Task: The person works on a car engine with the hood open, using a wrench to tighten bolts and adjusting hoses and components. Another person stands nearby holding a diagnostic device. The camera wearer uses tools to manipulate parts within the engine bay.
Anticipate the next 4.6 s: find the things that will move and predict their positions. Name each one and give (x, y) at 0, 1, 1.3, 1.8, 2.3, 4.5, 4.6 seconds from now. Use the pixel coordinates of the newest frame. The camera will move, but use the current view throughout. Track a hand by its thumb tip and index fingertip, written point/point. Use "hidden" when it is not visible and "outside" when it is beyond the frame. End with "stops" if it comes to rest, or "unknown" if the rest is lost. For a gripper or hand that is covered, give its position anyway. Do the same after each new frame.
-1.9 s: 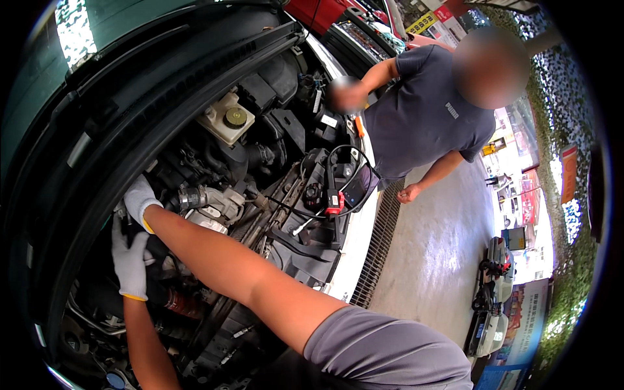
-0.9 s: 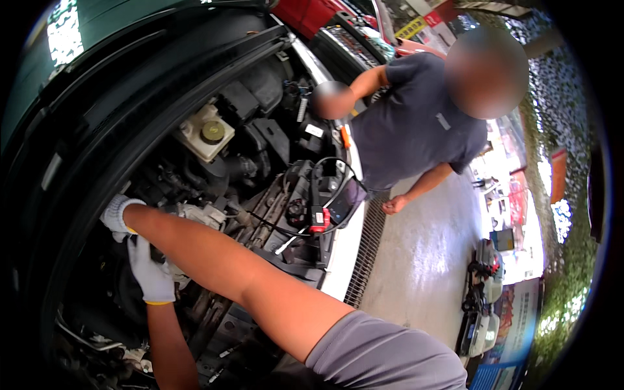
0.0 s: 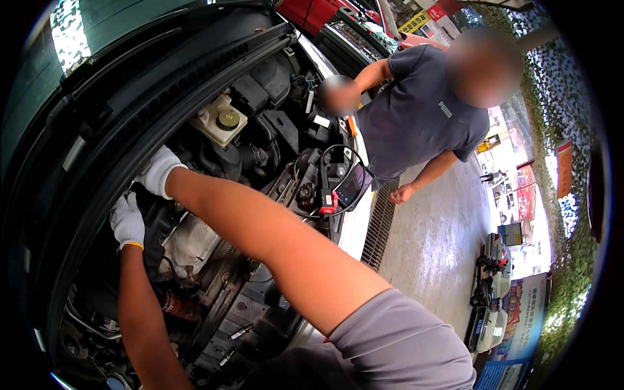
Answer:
chrome ratchet wrench: (130, 188) hidden hidden (144, 199) (137, 187) hidden hidden
left hand: (130, 195)/(121, 191) (134, 193)/(126, 190) (137, 191)/(133, 183) (136, 192)/(132, 193) (135, 195)/(129, 188) (137, 185)/(134, 183) (137, 186)/(134, 184)
right hand: (134, 172)/(132, 167) (144, 161)/(141, 159) (151, 170)/(150, 163) (148, 215)/(148, 198) (136, 157)/(133, 154) (149, 185)/(152, 178) (148, 182)/(153, 175)

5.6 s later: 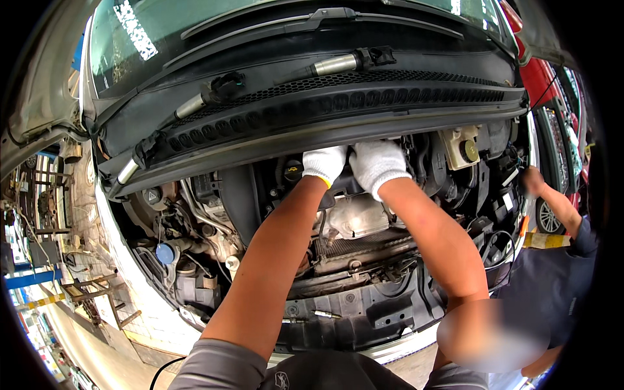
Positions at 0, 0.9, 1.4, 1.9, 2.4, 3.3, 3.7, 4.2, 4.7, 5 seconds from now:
chrome ratchet wrench: hidden (355, 277) (355, 314) (363, 304) stops
left hand: (347, 136)/(338, 131) (348, 129)/(338, 125) (351, 132)/(334, 119) (268, 273)/(260, 252) (223, 301)/(219, 298) (223, 298)/(221, 297) (221, 302)/(219, 300) stops
right hand: (355, 151)/(365, 149) (353, 281)/(361, 265) (355, 316)/(356, 298) (342, 119)/(349, 111) (356, 106)/(365, 90) (360, 109)/(363, 91) (351, 116)/(352, 98) (345, 115)/(352, 101) (347, 112)/(352, 98) (346, 109)/(354, 94)

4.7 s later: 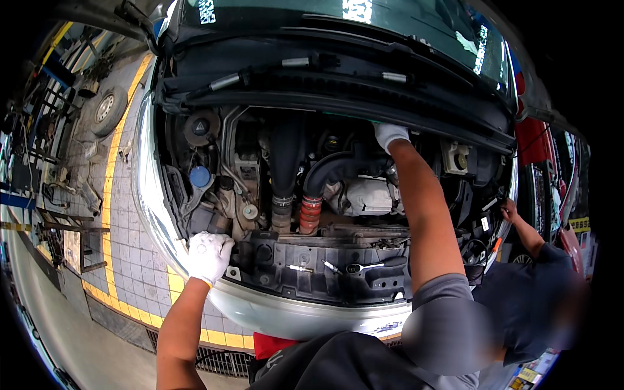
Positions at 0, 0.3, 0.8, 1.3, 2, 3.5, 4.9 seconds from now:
left hand: (231, 242)/(229, 243) (230, 242)/(228, 244) (230, 243)/(228, 244) (232, 243)/(228, 243) (230, 242)/(228, 244) (228, 242)/(225, 243) (290, 209)/(293, 194)
right hand: (376, 117)/(381, 109) (376, 115)/(383, 107) (374, 116)/(381, 105) (380, 117)/(386, 111) (376, 112)/(384, 102) (375, 120)/(378, 113) (419, 173)/(429, 168)

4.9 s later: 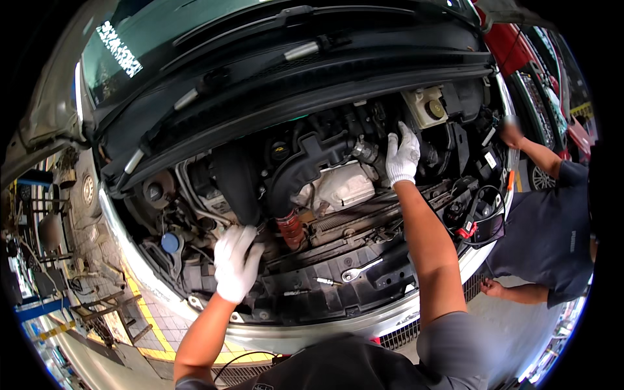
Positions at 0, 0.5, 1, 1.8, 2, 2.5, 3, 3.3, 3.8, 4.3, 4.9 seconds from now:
left hand: (256, 244)/(252, 229) (312, 121)/(310, 108) (320, 113)/(307, 107) (318, 114)/(309, 109) (313, 113)/(304, 111) (319, 114)/(305, 109) (314, 111)/(306, 106) (312, 108)/(303, 105) (318, 107)/(307, 98) (325, 105)/(316, 100) (313, 102)/(296, 99)
right hand: (393, 136)/(403, 125) (380, 121)/(391, 114) (380, 121)/(387, 118) (382, 124)/(389, 121) (379, 123)/(385, 120) stops

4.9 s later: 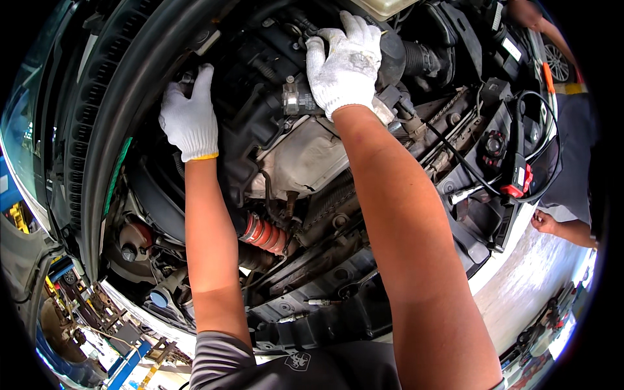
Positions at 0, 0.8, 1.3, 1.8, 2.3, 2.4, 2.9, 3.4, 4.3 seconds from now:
left hand: (204, 73)/(188, 82) (216, 66)/(197, 70) (230, 63)/(218, 68) (204, 141)/(171, 128) (170, 184)/(144, 183) (170, 182)/(144, 181) (168, 185)/(145, 184) (168, 188)/(145, 189) (164, 189)/(142, 187)
right hand: (313, 38)/(324, 31) (316, 36)/(330, 24) (326, 32)/(340, 21) (324, 37)/(336, 24) (230, 57)/(233, 48) (229, 59)/(225, 48) (229, 66)/(233, 48) (217, 76)/(230, 56) (238, 54)/(240, 31)

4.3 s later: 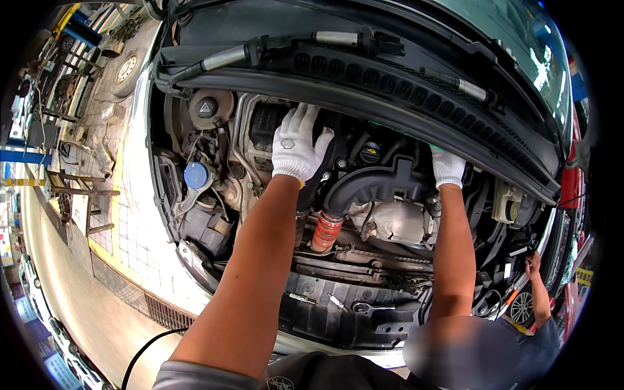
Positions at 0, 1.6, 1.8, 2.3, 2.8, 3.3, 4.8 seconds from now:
right hand: (430, 138)/(440, 129) (421, 137)/(429, 130) (421, 137)/(429, 130) (427, 139)/(437, 131) (421, 140)/(426, 134) (416, 136)/(425, 132) (410, 133)/(423, 129)

